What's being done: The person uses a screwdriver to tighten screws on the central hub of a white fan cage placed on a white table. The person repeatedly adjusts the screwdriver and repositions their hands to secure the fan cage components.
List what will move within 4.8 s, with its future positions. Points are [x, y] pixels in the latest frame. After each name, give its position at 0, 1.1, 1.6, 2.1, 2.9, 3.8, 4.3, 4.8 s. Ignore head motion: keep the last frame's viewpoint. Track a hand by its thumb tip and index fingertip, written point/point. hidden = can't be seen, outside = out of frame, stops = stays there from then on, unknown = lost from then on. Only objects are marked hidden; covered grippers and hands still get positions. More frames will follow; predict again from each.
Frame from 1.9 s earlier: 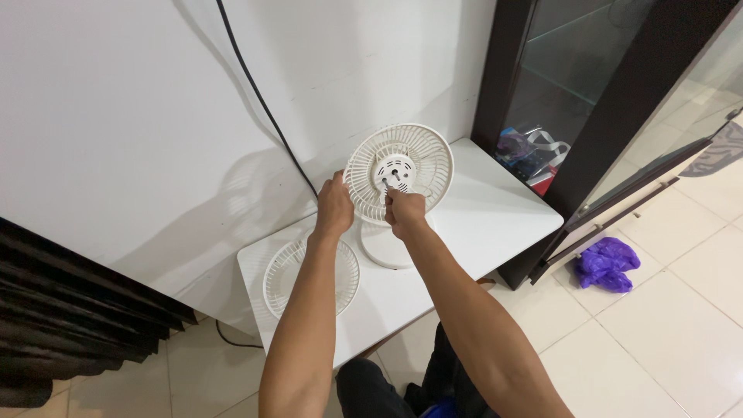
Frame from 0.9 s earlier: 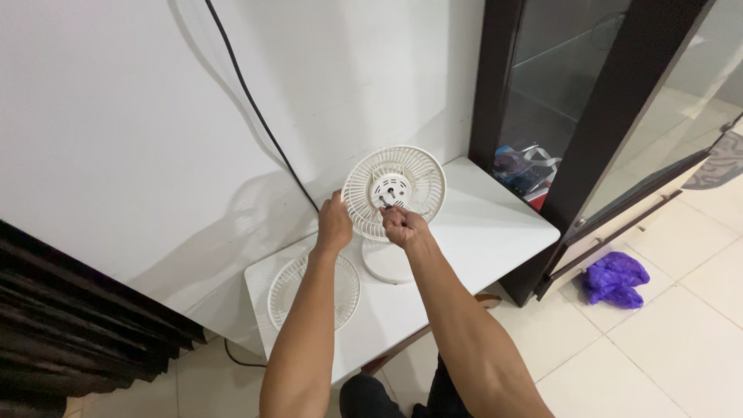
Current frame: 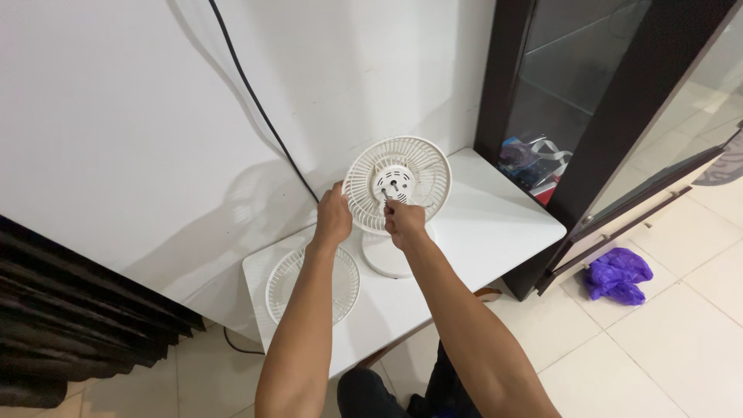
black-handled screwdriver: [388, 202] [388, 199] [389, 204] [389, 202] [411, 226] [421, 256] [398, 242] [405, 231]
left hand: [345, 197]/[343, 181] [344, 197]/[343, 181] [345, 197]/[344, 181] [343, 196]/[343, 179] [349, 207]/[333, 186] [420, 276]/[423, 269] [403, 261]/[400, 257] [407, 241]/[403, 236]
right hand: [389, 200]/[389, 206] [386, 201]/[385, 214] [392, 199]/[387, 207] [394, 196]/[384, 202] [411, 214]/[404, 217] [433, 254]/[426, 249] [445, 207]/[454, 194] [435, 212]/[430, 198]

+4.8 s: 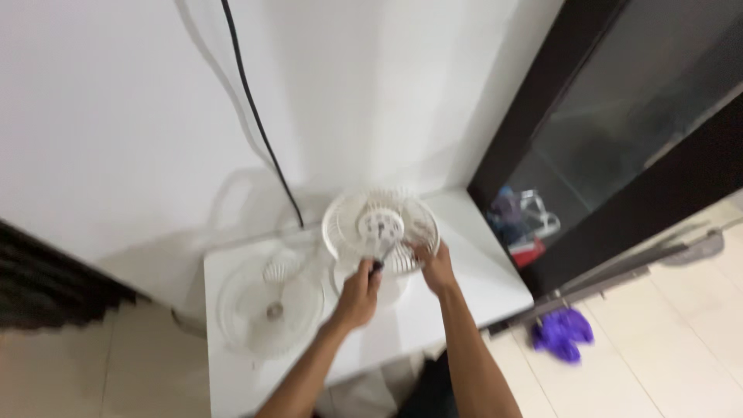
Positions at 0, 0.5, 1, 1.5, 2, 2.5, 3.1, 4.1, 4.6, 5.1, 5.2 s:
black-handled screwdriver: [378, 264] [378, 258] [380, 251] [385, 249] [386, 249] [385, 249] [389, 248] [389, 248] [386, 243] [394, 247] [393, 245]
left hand: [378, 275]/[375, 267] [377, 268]/[376, 252] [376, 267]/[377, 241] [381, 263]/[383, 239] [383, 263]/[383, 239] [380, 268]/[381, 242] [386, 264]/[386, 239] [386, 264]/[385, 239] [383, 247]/[388, 242] [398, 251]/[391, 229] [395, 257]/[386, 232]
right hand: [414, 249]/[412, 233] [412, 245]/[415, 236] [406, 231]/[426, 226] [404, 236]/[421, 236] [402, 231]/[425, 228] [406, 229]/[414, 232] [406, 229]/[415, 232] [406, 231]/[416, 232] [406, 232]/[417, 233] [406, 232]/[416, 231] [409, 233]/[426, 228]

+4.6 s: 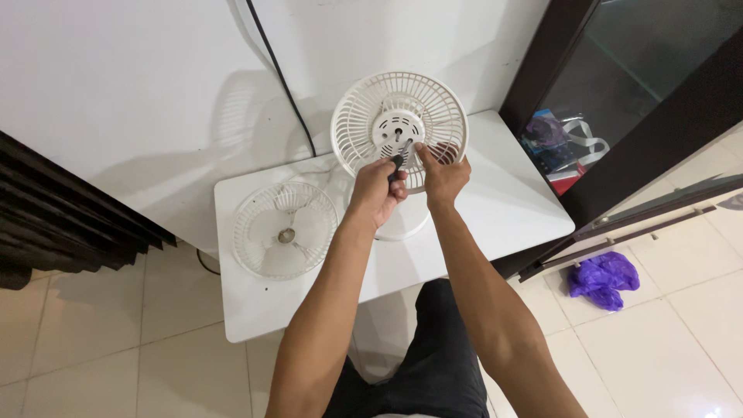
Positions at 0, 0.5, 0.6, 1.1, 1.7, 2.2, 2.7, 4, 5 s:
left hand: [394, 165]/[400, 161] [410, 165]/[401, 140] [408, 173]/[396, 145] [408, 168]/[396, 152] [412, 180]/[397, 169] [411, 183]/[406, 168] [410, 184]/[413, 173] [409, 185]/[413, 174] [416, 184]/[408, 169]
right hand: [419, 145]/[431, 146] [419, 145]/[430, 145] [422, 145]/[443, 140] [413, 154]/[399, 164] [412, 147]/[395, 157] [413, 151]/[396, 163] [417, 154]/[405, 167] [415, 159]/[404, 168] [417, 160]/[410, 170]

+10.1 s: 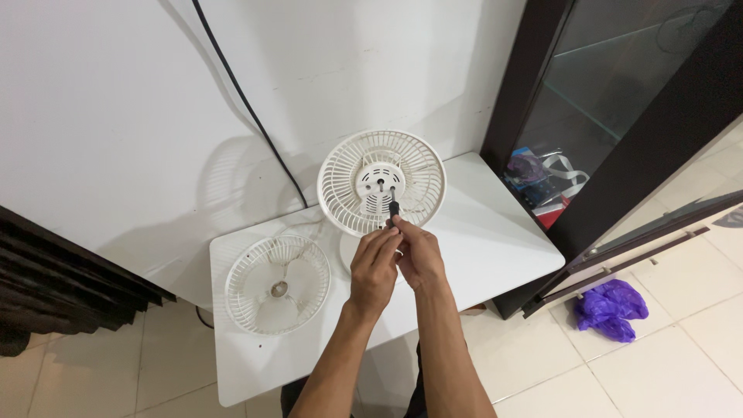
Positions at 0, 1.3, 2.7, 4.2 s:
left hand: [390, 246]/[398, 234] [374, 165]/[371, 114] [374, 163]/[366, 123] [371, 164]/[362, 128]
right hand: [399, 220]/[391, 225] [407, 222]/[415, 211] stops

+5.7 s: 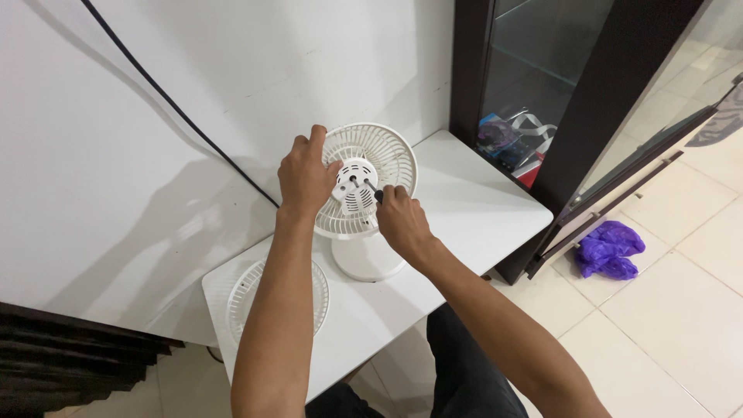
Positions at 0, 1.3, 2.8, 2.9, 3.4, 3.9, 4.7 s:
right hand: [378, 206]/[388, 199] [380, 196]/[387, 213] [379, 201]/[387, 205] [382, 207]/[386, 206] [381, 199]/[391, 204] [378, 197]/[389, 200] [376, 190]/[383, 207]

